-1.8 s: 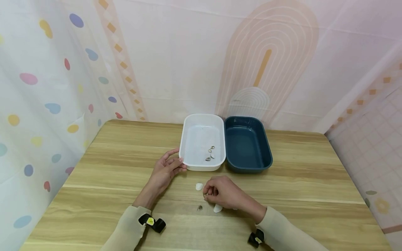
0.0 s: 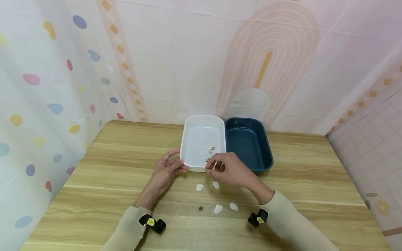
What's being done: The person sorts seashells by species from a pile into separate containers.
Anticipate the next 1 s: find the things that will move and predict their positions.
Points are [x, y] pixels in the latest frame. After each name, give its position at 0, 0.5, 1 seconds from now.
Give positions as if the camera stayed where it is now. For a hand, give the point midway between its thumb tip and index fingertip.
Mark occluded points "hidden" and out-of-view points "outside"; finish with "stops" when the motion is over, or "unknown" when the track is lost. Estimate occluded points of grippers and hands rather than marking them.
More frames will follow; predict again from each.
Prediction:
small brown seashell: [207, 169] [205, 160] [204, 151]
right hand: [199, 170] [197, 161] [196, 153]

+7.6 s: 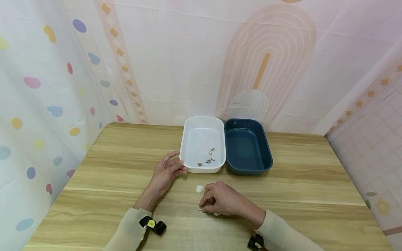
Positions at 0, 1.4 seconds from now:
small brown seashell: [201, 209] [208, 164]
right hand: [192, 207] [200, 167]

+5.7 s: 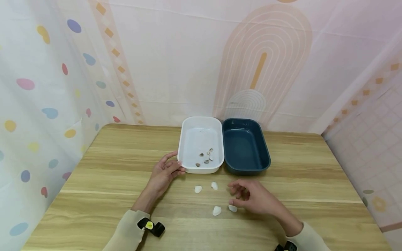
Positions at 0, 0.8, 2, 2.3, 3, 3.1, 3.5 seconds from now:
white seashell: [232, 208] [232, 207] [235, 191] [238, 180] [243, 155] [243, 153] [241, 147]
right hand: [219, 194] [222, 205] [226, 191] [227, 181] [233, 156] [232, 153] [232, 148]

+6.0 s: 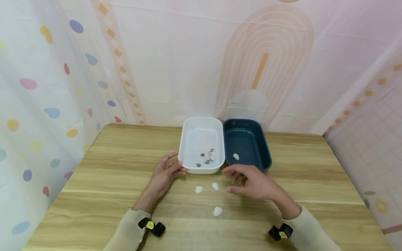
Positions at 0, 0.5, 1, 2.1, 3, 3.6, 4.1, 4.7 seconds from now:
white seashell: [217, 211] [217, 211] [217, 211] [217, 211] [224, 190] [234, 174] [241, 161] [245, 149]

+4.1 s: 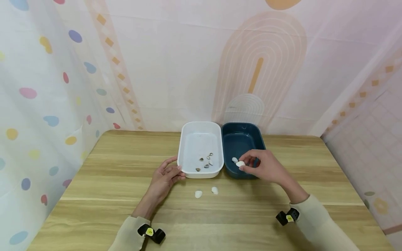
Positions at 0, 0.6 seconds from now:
white seashell: [240, 164] [244, 152]
right hand: [230, 166] [234, 154]

